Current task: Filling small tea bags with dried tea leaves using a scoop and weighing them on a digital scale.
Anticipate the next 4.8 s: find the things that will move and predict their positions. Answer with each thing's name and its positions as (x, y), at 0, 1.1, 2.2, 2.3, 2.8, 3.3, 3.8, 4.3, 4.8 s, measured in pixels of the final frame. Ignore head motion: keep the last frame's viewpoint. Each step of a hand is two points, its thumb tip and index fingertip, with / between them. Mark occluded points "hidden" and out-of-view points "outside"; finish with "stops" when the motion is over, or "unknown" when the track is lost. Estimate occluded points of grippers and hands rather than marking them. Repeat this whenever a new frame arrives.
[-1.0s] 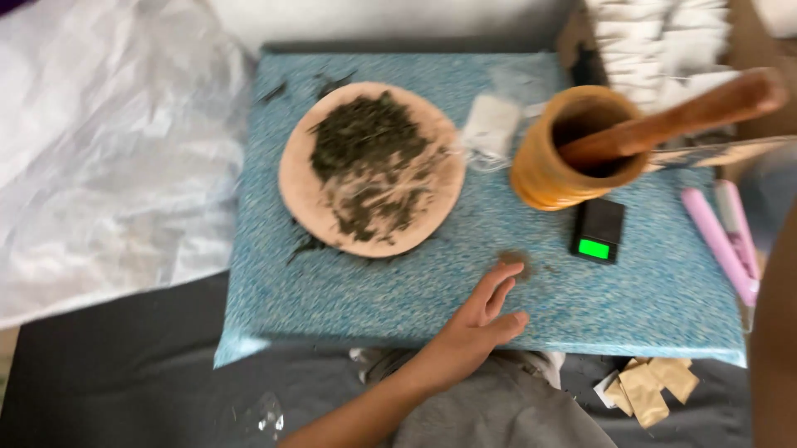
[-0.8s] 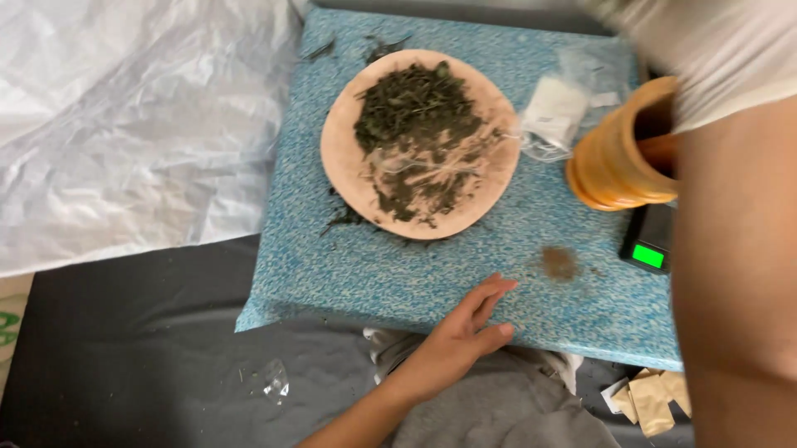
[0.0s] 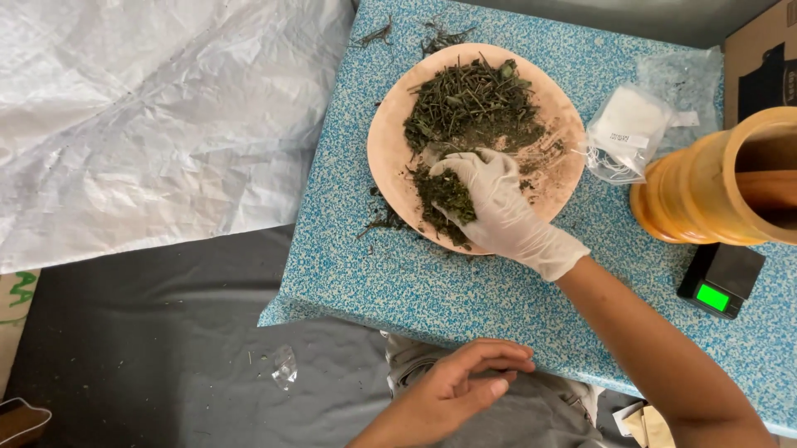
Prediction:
peach plate of dried tea leaves: (476, 148) (476, 148) (479, 139) (481, 141) (499, 158) stops
handful of crushed green tea leaves: (445, 197) (485, 213) stops
left hand: (504, 382)/(526, 357) outside (432, 83)/(428, 56) (437, 85)/(425, 54) (444, 100)/(439, 72) (448, 78)/(451, 51) (447, 78)/(451, 45) stops
right hand: (457, 214)/(437, 172) (504, 159)/(494, 143) (494, 198)/(486, 187) (486, 204)/(480, 194) (513, 196)/(522, 199) (510, 147)/(505, 124) (510, 218)/(512, 210) (520, 204)/(523, 206) (490, 144)/(487, 128)

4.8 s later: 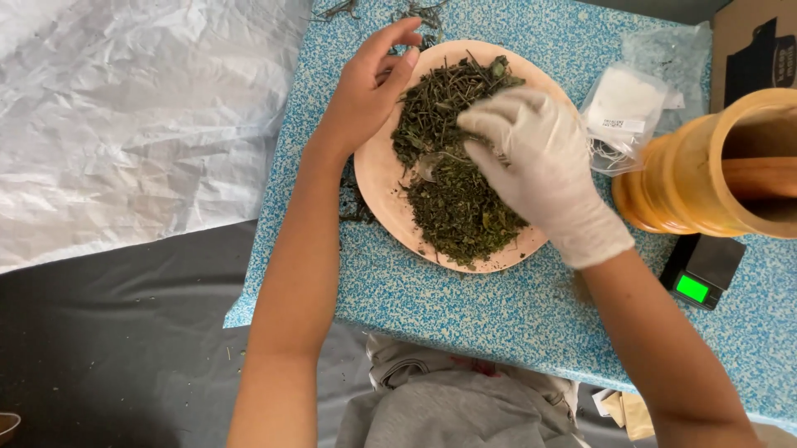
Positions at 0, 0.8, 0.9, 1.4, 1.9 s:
handful of crushed green tea leaves: (462, 212) (462, 212) (462, 212) (446, 213) (451, 214)
right hand: (465, 135)/(460, 117) (449, 201)/(449, 204) (458, 190)/(459, 193) (443, 230)/(434, 226) (449, 210)/(443, 205)

